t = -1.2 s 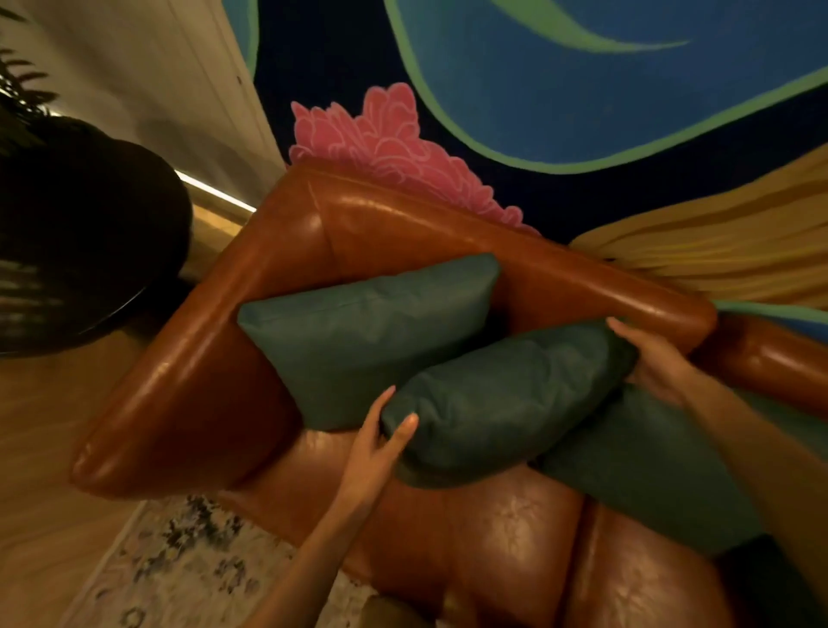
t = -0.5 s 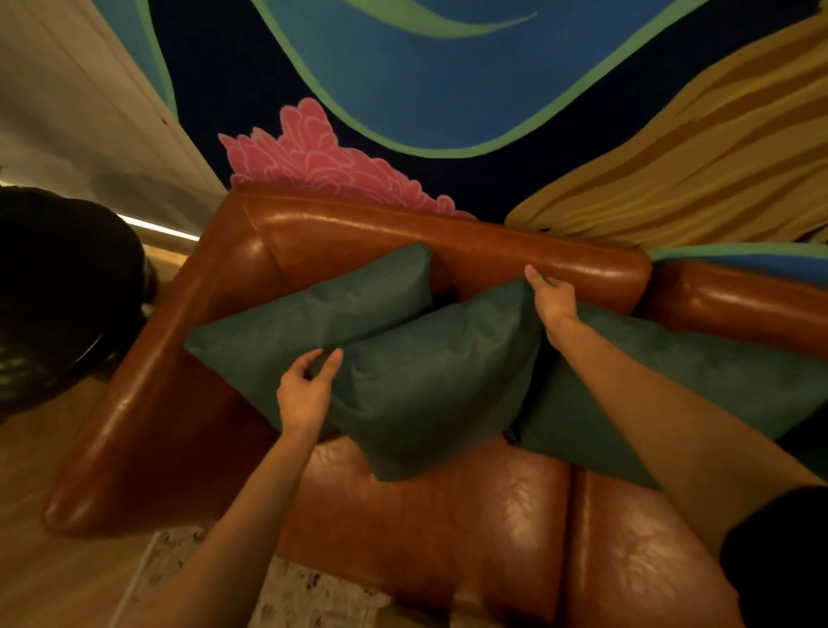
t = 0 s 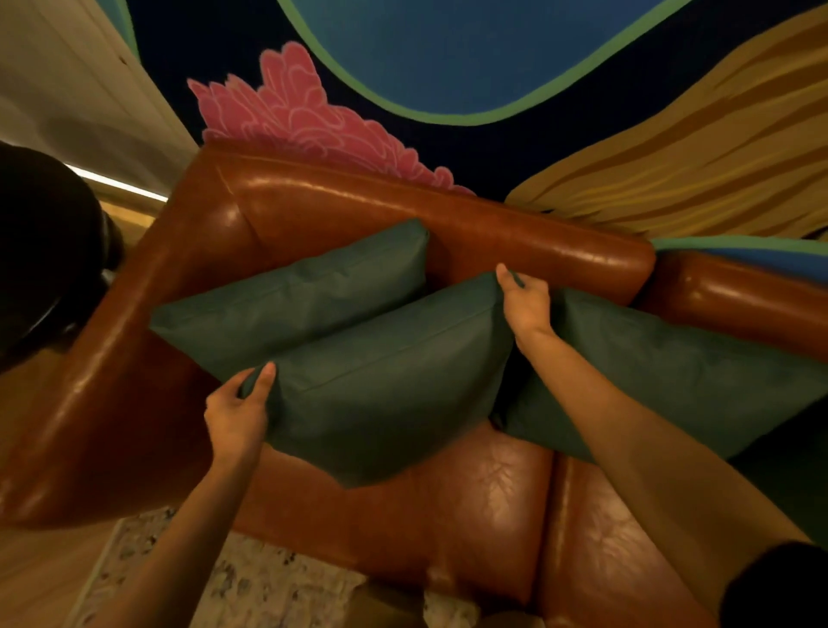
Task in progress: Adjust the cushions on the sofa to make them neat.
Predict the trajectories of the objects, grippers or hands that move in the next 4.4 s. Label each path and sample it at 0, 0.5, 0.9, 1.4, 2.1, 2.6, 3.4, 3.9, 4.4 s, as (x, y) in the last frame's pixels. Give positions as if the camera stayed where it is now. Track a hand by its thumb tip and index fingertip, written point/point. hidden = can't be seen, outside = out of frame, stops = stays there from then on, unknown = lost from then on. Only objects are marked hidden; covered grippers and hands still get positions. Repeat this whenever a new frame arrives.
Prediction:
dark green cushion: (386, 382) (404, 367) (418, 365) (417, 366) (416, 360) (411, 363) (405, 348) (404, 349) (412, 359)
left hand: (269, 364)/(269, 369) (295, 355)/(298, 363) (311, 331)/(306, 335) (391, 347)/(371, 319) (378, 320)/(362, 314) (363, 325)/(353, 309) (300, 359)/(322, 350) unknown
right hand: (499, 265)/(491, 276) (503, 250)/(499, 276) (520, 258)/(518, 275) (430, 309)/(434, 301) (433, 280)/(441, 278) (466, 263)/(474, 246) (508, 271)/(496, 280) (517, 245)/(504, 249) (528, 269)/(515, 279)

